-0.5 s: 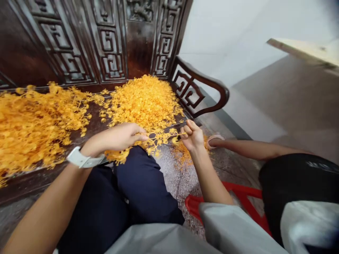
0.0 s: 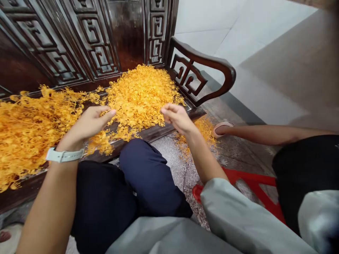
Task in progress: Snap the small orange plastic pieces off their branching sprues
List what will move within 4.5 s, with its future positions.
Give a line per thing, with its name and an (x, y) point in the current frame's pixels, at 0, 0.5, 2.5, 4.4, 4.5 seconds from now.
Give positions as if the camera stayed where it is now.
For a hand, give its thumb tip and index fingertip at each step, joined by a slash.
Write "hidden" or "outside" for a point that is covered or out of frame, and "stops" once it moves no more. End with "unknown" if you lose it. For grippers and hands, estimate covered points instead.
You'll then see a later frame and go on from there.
orange plastic branching sprue: (105, 134) (122, 122) (93, 122) hidden (59, 87)
left hand: (119, 113)/(107, 121) (131, 108)/(121, 116) (84, 101)/(79, 113) (64, 53)/(59, 66) (27, 45)/(23, 58)
right hand: (162, 108)/(164, 111) (145, 95)/(139, 102) unknown

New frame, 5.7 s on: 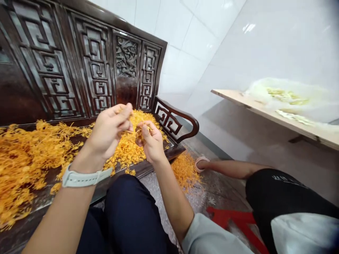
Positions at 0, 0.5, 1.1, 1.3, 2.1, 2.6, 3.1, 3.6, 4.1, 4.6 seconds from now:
orange plastic branching sprue: (136, 130) (112, 139) (118, 139) (130, 136) (128, 131) (137, 126) (128, 130) (128, 127) (134, 129) (118, 118)
left hand: (132, 103)/(130, 114) (105, 111)/(103, 114) (129, 127)/(119, 136) (130, 136)/(120, 142) (126, 127)/(123, 134) (136, 133)/(132, 136) (126, 127)/(124, 133) (126, 130)/(124, 134) (133, 135)/(131, 139) (123, 121)/(128, 127)
right hand: (140, 122)/(139, 126) (124, 158)/(127, 175) (150, 126)/(155, 136) (141, 121)/(146, 126) (141, 107)/(134, 113) (138, 105)/(136, 112) (138, 112)/(141, 110) (121, 101)/(124, 112) (134, 103)/(137, 113) (139, 106)/(138, 114)

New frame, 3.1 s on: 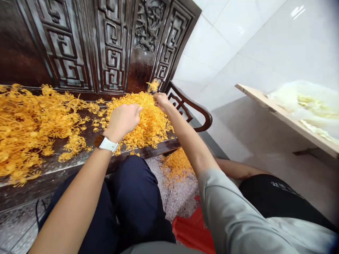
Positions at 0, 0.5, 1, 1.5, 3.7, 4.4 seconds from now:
orange plastic branching sprue: (142, 113) (142, 110) (148, 113) (135, 98) (119, 95) (115, 98)
left hand: (141, 110)/(136, 116) (140, 113)/(135, 117) (147, 119)/(142, 123) (140, 101)/(143, 110) (126, 95)/(126, 98) (116, 93)/(113, 95)
right hand: (152, 96)/(156, 94) (139, 78)/(139, 92) (150, 84)/(152, 96) (156, 89)/(152, 97) (147, 101)/(143, 110) (147, 106)/(144, 109)

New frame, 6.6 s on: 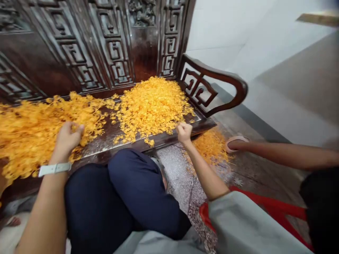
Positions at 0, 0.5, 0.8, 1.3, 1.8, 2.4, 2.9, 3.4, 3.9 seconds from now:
orange plastic branching sprue: hidden (89, 119) (109, 124) (109, 129) (113, 122) (96, 96) (94, 99) (120, 114) (114, 102)
left hand: (87, 128)/(81, 128) (89, 115)/(89, 111) (106, 121)/(105, 115) (104, 107)/(98, 109) (111, 94)/(105, 100) (85, 85)/(85, 91) (101, 84)/(96, 98) (123, 110)/(115, 114) (114, 95)/(105, 104)
right hand: (178, 124)/(185, 132) (125, 131)/(130, 134) (112, 119)/(113, 120) (116, 148)/(106, 148) (116, 159)/(118, 165) (151, 97)/(149, 100) (157, 89)/(148, 88) (129, 102)/(136, 108) (92, 245)/(105, 231)

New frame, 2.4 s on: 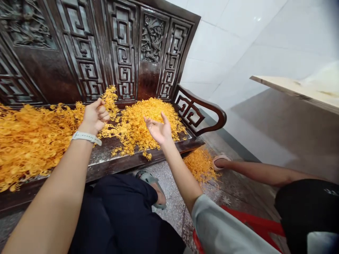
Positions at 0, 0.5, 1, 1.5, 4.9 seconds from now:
orange plastic branching sprue: (110, 109) (114, 113) (130, 127) (124, 117) (142, 131)
left hand: (102, 99)/(102, 105) (124, 102)/(117, 113) (133, 124)/(125, 127) (124, 110)/(116, 117) (136, 120)/(136, 122)
right hand: (157, 116)/(155, 118) (161, 110)/(154, 108) (143, 118)/(147, 124) outside/(117, 243) (146, 139)/(148, 145)

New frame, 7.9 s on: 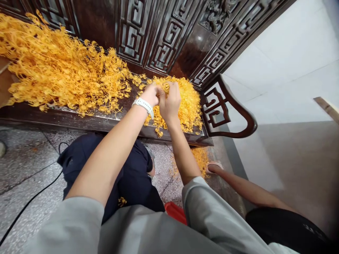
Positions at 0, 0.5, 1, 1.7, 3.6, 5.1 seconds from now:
orange plastic branching sprue: (160, 90) (160, 100) (166, 95) (177, 88) (170, 67) (176, 90)
left hand: (160, 73)/(158, 80) (155, 79)/(154, 81) unknown
right hand: (161, 88)/(161, 84) (158, 111)/(160, 117) (213, 95)/(197, 99) (193, 82)/(180, 83) unknown

